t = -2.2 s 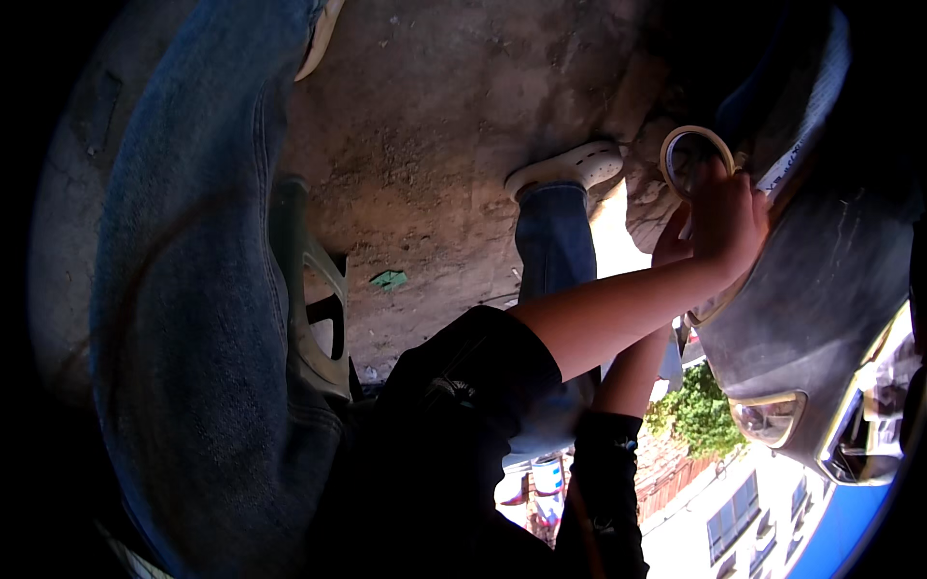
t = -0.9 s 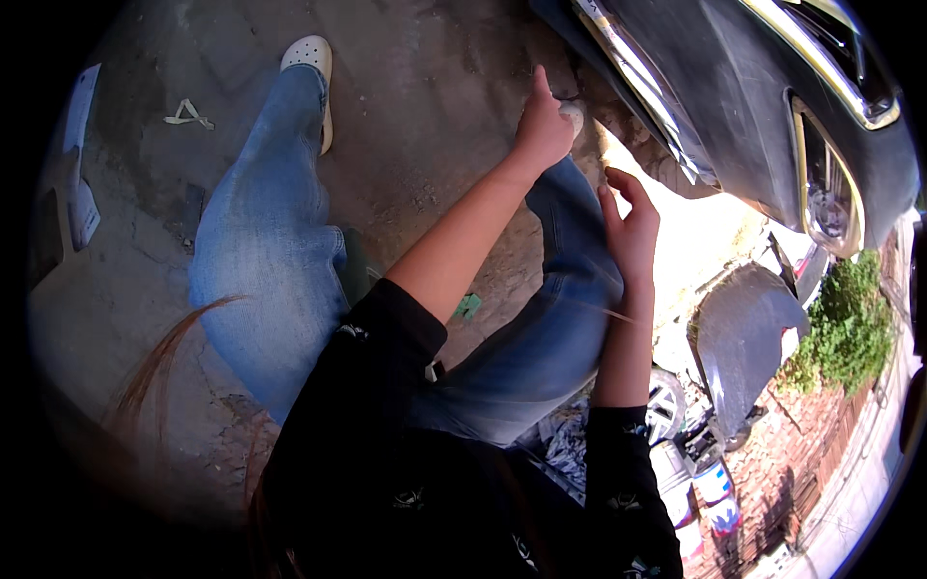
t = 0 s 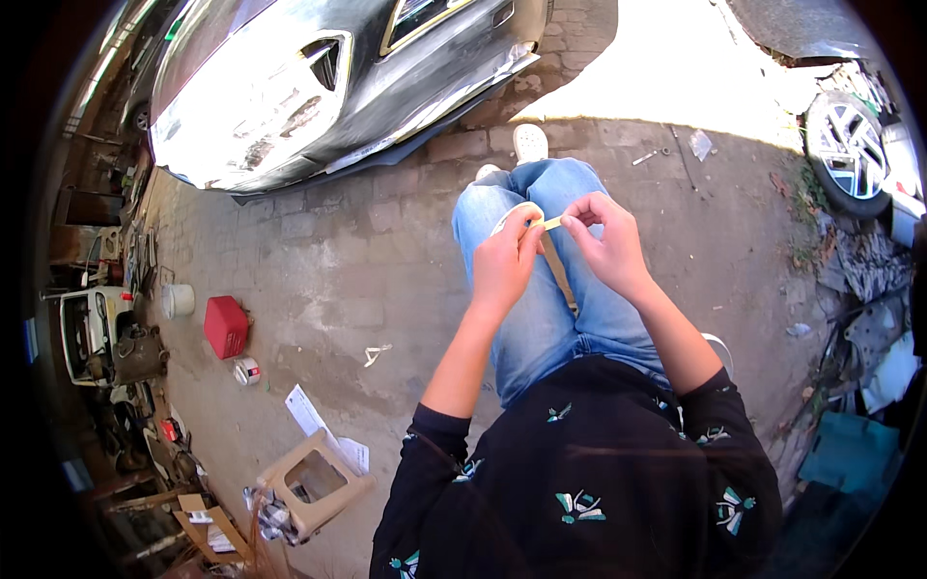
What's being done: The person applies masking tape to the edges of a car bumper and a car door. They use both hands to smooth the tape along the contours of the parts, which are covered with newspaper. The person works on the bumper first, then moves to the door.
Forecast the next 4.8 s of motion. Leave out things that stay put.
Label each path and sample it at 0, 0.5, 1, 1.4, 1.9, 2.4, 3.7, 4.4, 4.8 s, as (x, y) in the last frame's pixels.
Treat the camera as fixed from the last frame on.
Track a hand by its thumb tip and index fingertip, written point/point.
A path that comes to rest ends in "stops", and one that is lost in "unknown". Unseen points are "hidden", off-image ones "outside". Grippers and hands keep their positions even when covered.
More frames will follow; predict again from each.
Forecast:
roll of yellow masking tape: (521, 220) (574, 153) (555, 114) (510, 94) hidden hidden (521, 80) (524, 81) hidden
short strip of masking tape: hidden hidden (631, 118) (555, 81) (527, 60) (529, 59) (519, 57) (513, 55) (509, 55)
left hand: (535, 229)/(534, 216) (571, 135)/(575, 139) (552, 99)/(556, 103) (505, 85)/(509, 63) (506, 91)/(506, 78) (515, 75)/(513, 59) stops
right hand: (565, 221)/(569, 217) (594, 149)/(599, 147) (632, 122)/(630, 121) (555, 86)/(555, 85) (534, 63)/(527, 67) (523, 61)/(527, 62) (519, 54)/(515, 61) stops

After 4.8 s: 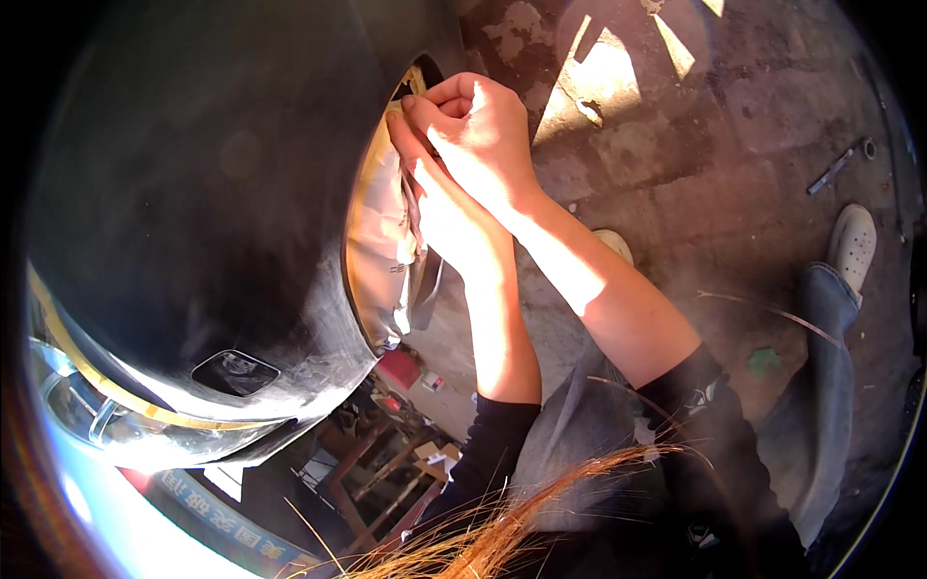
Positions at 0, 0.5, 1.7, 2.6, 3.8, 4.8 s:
roll of yellow masking tape: hidden hidden hidden (617, 306) (610, 308) (550, 262)
left hand: (448, 148)/(392, 119) (478, 177)/(421, 148) (608, 319)/(606, 290) (605, 303)/(598, 262) (601, 299)/(594, 263) (534, 292)/(495, 254)
right hand: (410, 101)/(437, 110) (439, 133)/(436, 106) (391, 157)/(376, 111) (383, 194)/(377, 135) (373, 285)/(346, 245) (539, 217)/(531, 202)

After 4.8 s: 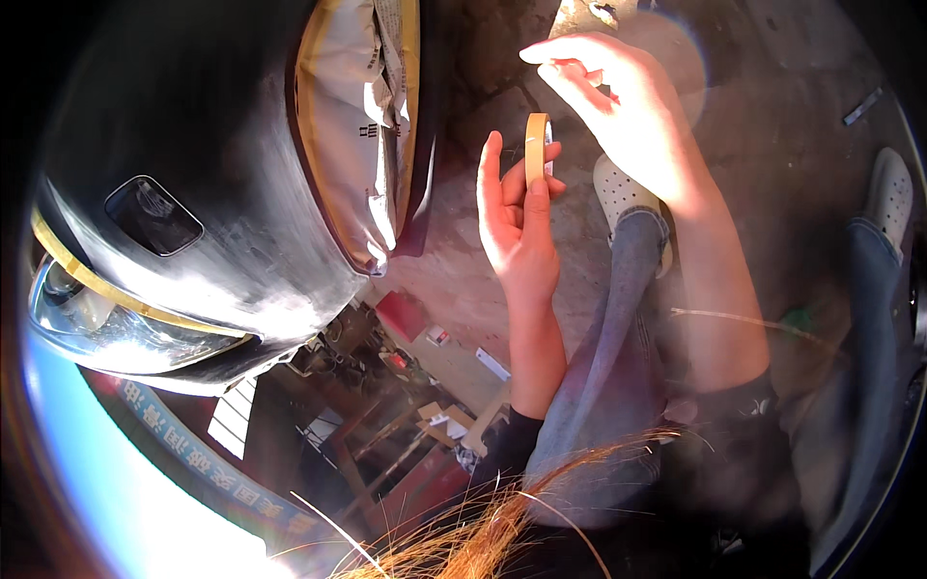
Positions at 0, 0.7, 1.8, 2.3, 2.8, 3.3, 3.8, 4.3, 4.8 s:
roll of yellow masking tape: (539, 149) (501, 157) (420, 197) hidden hidden hidden hidden hidden hidden
short strip of masking tape: hidden (508, 148) (291, 122) (292, 120) (290, 119) (290, 116) (290, 112) (287, 98) (283, 88)
left hand: (521, 182)/(475, 144) (489, 172)/(484, 162) (373, 185)/(300, 161) (371, 163)/(301, 145) (381, 147)/(313, 132) (379, 148)/(296, 148) (392, 142)/(302, 141) (398, 139)/(299, 147) (386, 134)/(299, 136)
right hand: (516, 77)/(506, 66) (521, 127)/(538, 126) (303, 121)/(314, 105) (303, 124)/(303, 110) (300, 115)/(305, 116) (302, 122)/(316, 105) (300, 121)/(309, 100) (311, 77)/(307, 56) (299, 88)/(309, 79)

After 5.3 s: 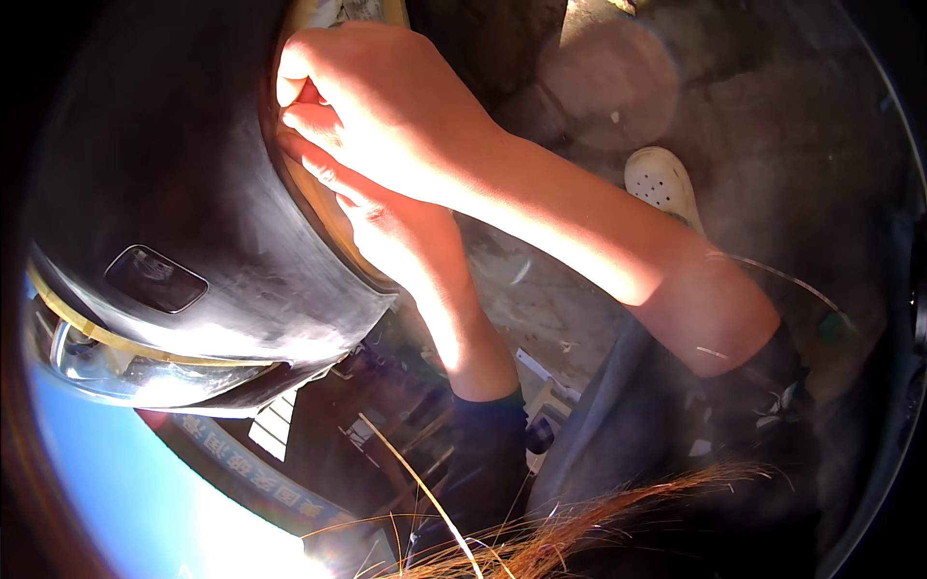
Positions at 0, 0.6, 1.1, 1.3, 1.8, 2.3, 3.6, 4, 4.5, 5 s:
roll of yellow masking tape: hidden hidden hidden hidden hidden hidden hidden hidden (544, 197) (532, 216)
short strip of masking tape: (285, 111) (281, 89) (281, 109) hidden hidden hidden hidden hidden hidden hidden
left hand: (408, 150)/(319, 152) (378, 158)/(317, 147) (400, 153)/(286, 142) (411, 164)/(303, 151) (407, 173)/(343, 156) (586, 274)/(567, 243) (642, 251)/(628, 226) (640, 255)/(628, 232) (547, 232)/(518, 180) (528, 221)/(498, 192)
right hand: (302, 112)/(310, 99) (299, 80)/(314, 58) (323, 122)/(322, 109) (325, 143)/(318, 110) (335, 149)/(311, 118) (333, 189)/(300, 157) (341, 178)/(297, 133) (351, 177)/(310, 132) (552, 104)/(541, 91) (545, 202)/(551, 181)

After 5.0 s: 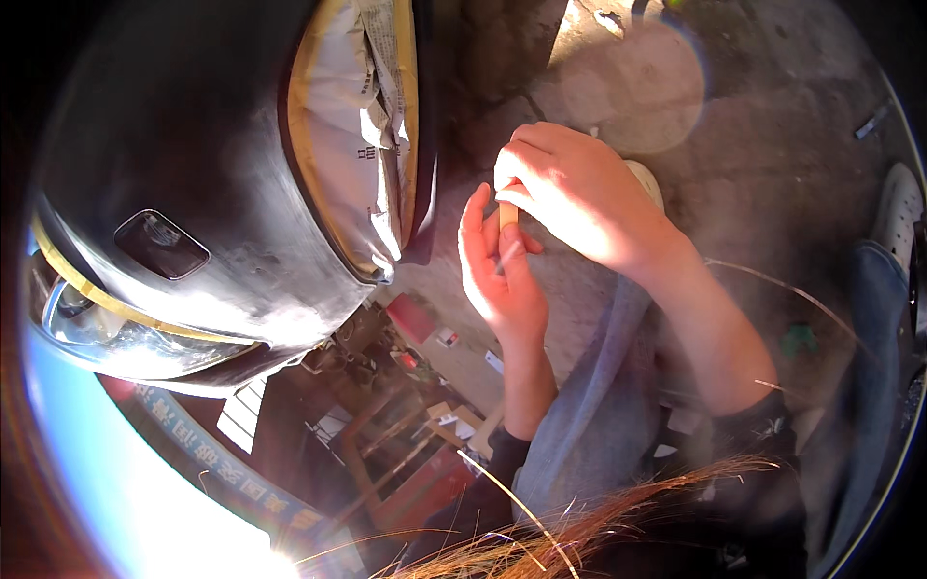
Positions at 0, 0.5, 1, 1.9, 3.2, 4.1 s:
roll of yellow masking tape: (508, 216) (489, 225) (463, 218) hidden hidden hidden
left hand: (504, 220)/(479, 192) (476, 211)/(478, 204) (422, 204)/(350, 184) (403, 148)/(328, 133) (619, 267)/(616, 236) (658, 262)/(657, 241)
right hand: (521, 203)/(528, 185) (491, 211)/(500, 201) (324, 107)/(339, 101) (328, 72)/(333, 62) (368, 182)/(330, 140) (437, 9)/outside

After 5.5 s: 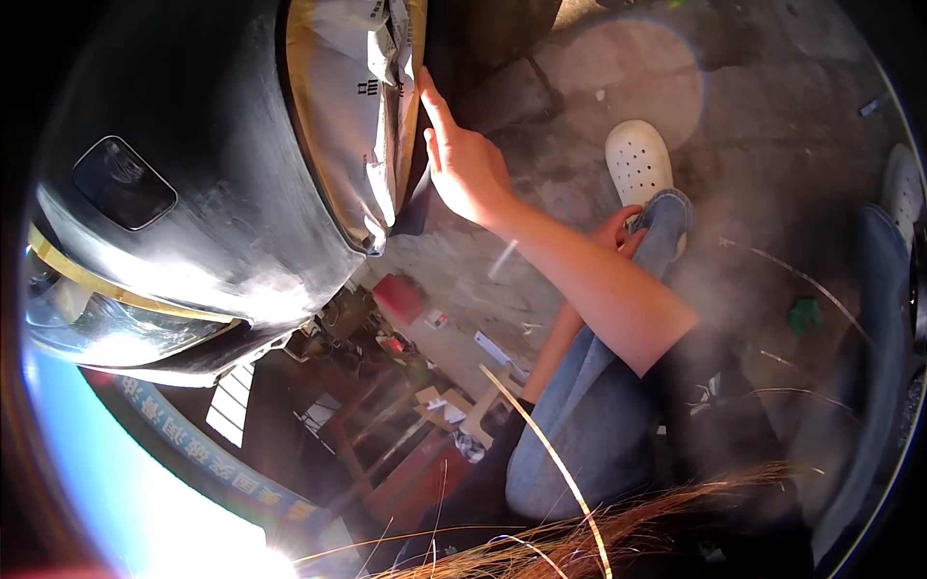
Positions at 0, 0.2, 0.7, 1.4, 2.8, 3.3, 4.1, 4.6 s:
roll of yellow masking tape: hidden hidden (554, 371) (539, 439) (527, 313) (524, 322) (536, 313) (536, 312)
left hand: (638, 232)/(632, 211) (579, 260)/(570, 241) (557, 375)/(541, 344) (539, 436)/(536, 429) (523, 311)/(519, 305) (532, 316)/(535, 313) (542, 302)/(542, 297) (543, 303)/(543, 297)
right hand: (428, 141)/(427, 78) (438, 159)/(439, 102) (448, 207)/(450, 197) (785, 535)/(805, 506) unknown

